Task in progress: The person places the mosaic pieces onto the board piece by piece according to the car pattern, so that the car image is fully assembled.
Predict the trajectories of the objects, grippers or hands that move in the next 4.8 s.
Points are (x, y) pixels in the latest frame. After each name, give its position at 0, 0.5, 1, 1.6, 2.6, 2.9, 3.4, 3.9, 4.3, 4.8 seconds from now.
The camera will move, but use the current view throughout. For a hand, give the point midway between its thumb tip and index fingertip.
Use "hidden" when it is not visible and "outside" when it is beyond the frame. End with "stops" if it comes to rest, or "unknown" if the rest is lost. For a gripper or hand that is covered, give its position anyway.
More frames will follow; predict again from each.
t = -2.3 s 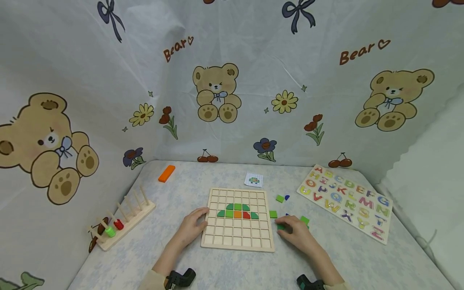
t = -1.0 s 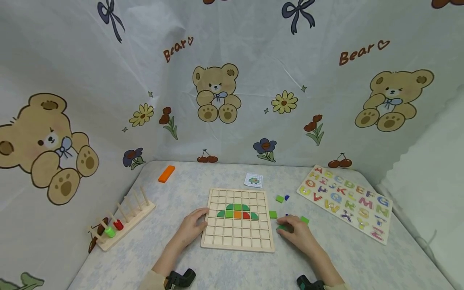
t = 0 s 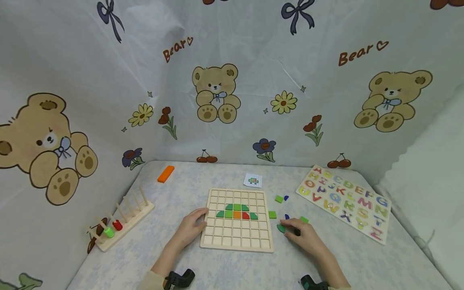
dark green quarter-circle tile: (281, 228) (281, 228) (283, 221) (269, 214) (226, 213) (220, 215) (219, 220) stops
right hand: (284, 229) (285, 229) (287, 222) (273, 215) (230, 214) (222, 216) (221, 221) stops

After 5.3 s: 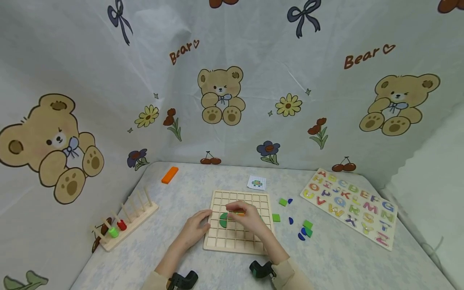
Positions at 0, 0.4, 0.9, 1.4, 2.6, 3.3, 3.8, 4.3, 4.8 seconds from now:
light green square tile: (283, 202) (283, 202) (283, 202) (283, 201) (283, 200) (270, 201) (251, 210) (238, 215) (233, 218)
right hand: (230, 211) (266, 195) (286, 196) (288, 201) (288, 199) (274, 201) (255, 210) (242, 216) (236, 219)

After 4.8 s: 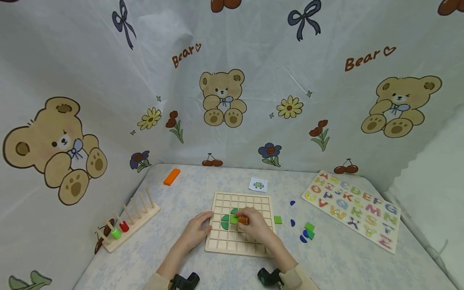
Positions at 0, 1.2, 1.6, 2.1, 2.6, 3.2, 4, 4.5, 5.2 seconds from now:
right hand: (238, 221) (236, 227) (236, 227) (242, 212) (271, 208) (284, 215) (283, 221) (284, 221) (283, 212)

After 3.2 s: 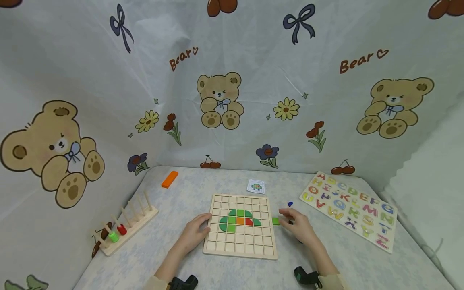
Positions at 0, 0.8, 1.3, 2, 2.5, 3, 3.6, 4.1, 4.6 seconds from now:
light green square tile: (276, 221) (276, 221) (276, 222) (276, 212) (265, 211) (249, 215) (243, 220) (242, 224) (241, 228)
right hand: (282, 216) (281, 222) (282, 222) (281, 213) (271, 212) (255, 216) (250, 220) (247, 225) (245, 228)

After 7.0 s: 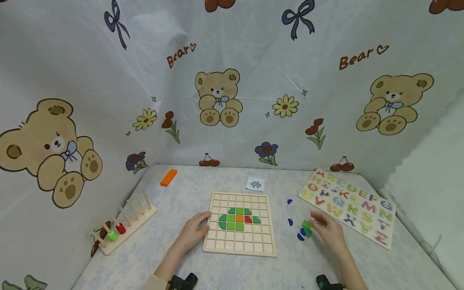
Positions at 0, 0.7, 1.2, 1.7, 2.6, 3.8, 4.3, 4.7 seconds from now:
light green square tile: (307, 225) (307, 225) (307, 224) (306, 221) (279, 215) (249, 219) (249, 223) (248, 226)
right hand: (314, 217) (313, 223) (313, 224) (312, 221) (285, 216) (254, 221) (253, 224) (253, 227)

